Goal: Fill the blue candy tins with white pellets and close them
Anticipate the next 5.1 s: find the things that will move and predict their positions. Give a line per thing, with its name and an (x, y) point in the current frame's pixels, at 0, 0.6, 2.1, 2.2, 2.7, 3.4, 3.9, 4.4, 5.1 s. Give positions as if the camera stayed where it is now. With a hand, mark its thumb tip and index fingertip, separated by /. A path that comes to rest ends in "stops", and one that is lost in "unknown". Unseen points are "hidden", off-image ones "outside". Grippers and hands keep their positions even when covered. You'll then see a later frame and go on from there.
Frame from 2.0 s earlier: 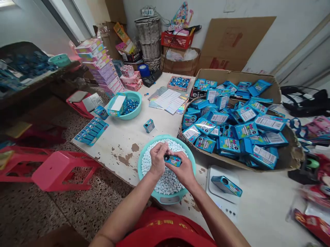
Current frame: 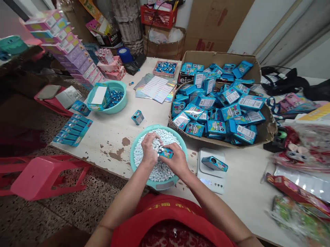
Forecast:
blue candy tin: (166, 152) (167, 150) (180, 162) (192, 171) (264, 214) (254, 206) (252, 205) (255, 209) (245, 196)
left hand: (156, 133)/(157, 138) (163, 129)/(162, 133) (154, 130)/(154, 134) (164, 138)/(163, 140) (213, 157)/(216, 158) (215, 153)/(219, 155) (200, 149)/(200, 150) (179, 143)/(178, 140) (174, 145)/(171, 147)
right hand: (162, 154)/(162, 147) (163, 152)/(164, 143) (178, 167)/(182, 157) (190, 176)/(194, 165) (269, 209)/(273, 207) (259, 204)/(263, 201) (256, 201)/(261, 199) (257, 202)/(261, 201) (247, 191)/(251, 189)

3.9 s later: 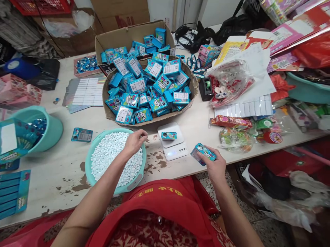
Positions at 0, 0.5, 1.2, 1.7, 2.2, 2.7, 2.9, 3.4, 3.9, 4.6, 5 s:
blue candy tin: (169, 136) (169, 136) (169, 136) (169, 136) (169, 136) (169, 136) (169, 136) (169, 137) (85, 147) (74, 160) (73, 163)
blue candy tin: (203, 154) (205, 155) (197, 151) (201, 151) (202, 151) (202, 151) (202, 151) (201, 151) (181, 140) (171, 134) (171, 134)
left hand: (147, 136)/(147, 137) (129, 141)/(129, 139) (120, 148)/(122, 150) (161, 135)/(166, 135) (161, 129)/(160, 128) (161, 132)/(160, 133) (170, 132)/(170, 132) (168, 138)/(166, 131) (86, 150)/(77, 153) (78, 162)/(76, 164) (122, 154)/(123, 153)
right hand: (199, 152)/(204, 147) (199, 152)/(205, 148) (191, 148)/(197, 143) (198, 148)/(202, 144) (199, 148)/(203, 144) (198, 148)/(203, 145) (198, 148)/(203, 145) (197, 148)/(202, 144) (176, 141)/(179, 135) (193, 134)/(192, 134) (191, 139)/(192, 138)

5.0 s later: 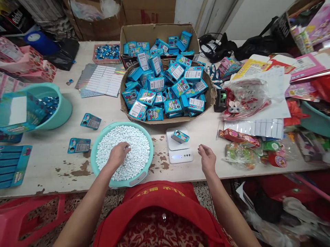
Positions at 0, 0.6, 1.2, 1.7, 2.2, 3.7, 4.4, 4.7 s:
blue candy tin: (180, 137) (179, 137) (43, 153) (55, 149) (58, 148) stops
blue candy tin: hidden hidden (143, 100) (139, 108) (135, 148) (124, 155) (124, 151) (123, 150)
left hand: (130, 148)/(130, 147) (128, 145)/(128, 142) (46, 153)/(31, 154) (54, 150)/(46, 149) (124, 145)/(120, 143) (100, 140)/(104, 143) (103, 134)/(109, 140) (104, 135)/(109, 139)
right hand: (200, 147)/(200, 145) (178, 140)/(183, 134) (138, 110)/(146, 105) (133, 108)/(142, 101) (136, 146)/(133, 131) (121, 158)/(122, 151) (119, 156)/(122, 148) (121, 154)/(123, 147)

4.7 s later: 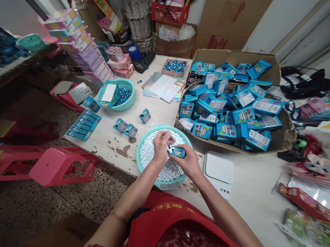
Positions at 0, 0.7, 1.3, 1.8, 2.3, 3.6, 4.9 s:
blue candy tin: (177, 152) (189, 158) (180, 157) (182, 157) (182, 153) (234, 163) (231, 164)
left hand: (172, 133)/(171, 137) (177, 144)/(175, 142) (173, 137)/(170, 141) (175, 133)/(175, 142) (175, 134)/(173, 137) (178, 145)/(172, 138) (164, 135)/(167, 137)
right hand: (172, 154)/(175, 148) (183, 161)/(188, 154) (178, 159)/(179, 153) (178, 157)/(179, 151) (174, 155)/(176, 149) (228, 162)/(233, 160) (255, 181)/(251, 173)

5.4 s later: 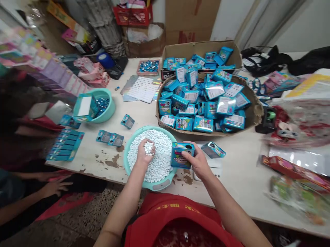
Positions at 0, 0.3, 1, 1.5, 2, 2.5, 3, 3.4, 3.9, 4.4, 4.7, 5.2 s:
blue candy tin: (182, 155) (159, 160) (163, 153) (161, 152) (162, 152) (164, 151) (163, 148) (164, 153) (158, 154) (161, 152) (159, 152) (170, 153)
left hand: (148, 140)/(148, 142) (149, 140)/(149, 143) (141, 136)/(143, 140) (147, 132)/(148, 139) (148, 132)/(151, 136) (142, 132)/(146, 134) (162, 153)/(160, 152) (146, 140)/(145, 144) (145, 134)/(145, 140) (149, 134)/(151, 143) (154, 134)/(153, 143) (145, 131)/(148, 140)
right hand: (184, 151)/(184, 145) (163, 147)/(163, 143) (158, 158)/(162, 149) (156, 156)/(158, 148) (157, 155)/(159, 146) (160, 154)/(163, 146) (159, 151)/(163, 145) (161, 156)/(164, 149) (156, 157)/(157, 150) (157, 156)/(158, 149) (155, 156)/(158, 149) (164, 159)/(169, 150)

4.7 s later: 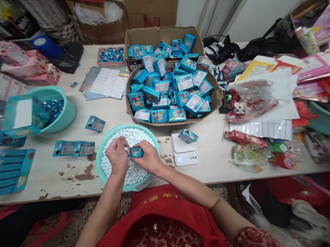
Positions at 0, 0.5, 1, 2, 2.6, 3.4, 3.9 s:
blue candy tin: (135, 152) (146, 152) (145, 157) (151, 155) (207, 162) (219, 162) (218, 162)
left hand: (124, 135)/(126, 146) (110, 135)/(118, 144) (120, 138)/(127, 147) (116, 132)/(123, 139) (158, 147)/(158, 147) (185, 131)/(189, 131) (174, 133)/(176, 132)
right hand: (131, 158)/(133, 150) (140, 159)/(144, 148) (142, 161)/(144, 152) (147, 162)/(150, 150) (203, 163)/(206, 158) (216, 161)/(218, 158) (215, 162)/(219, 158)

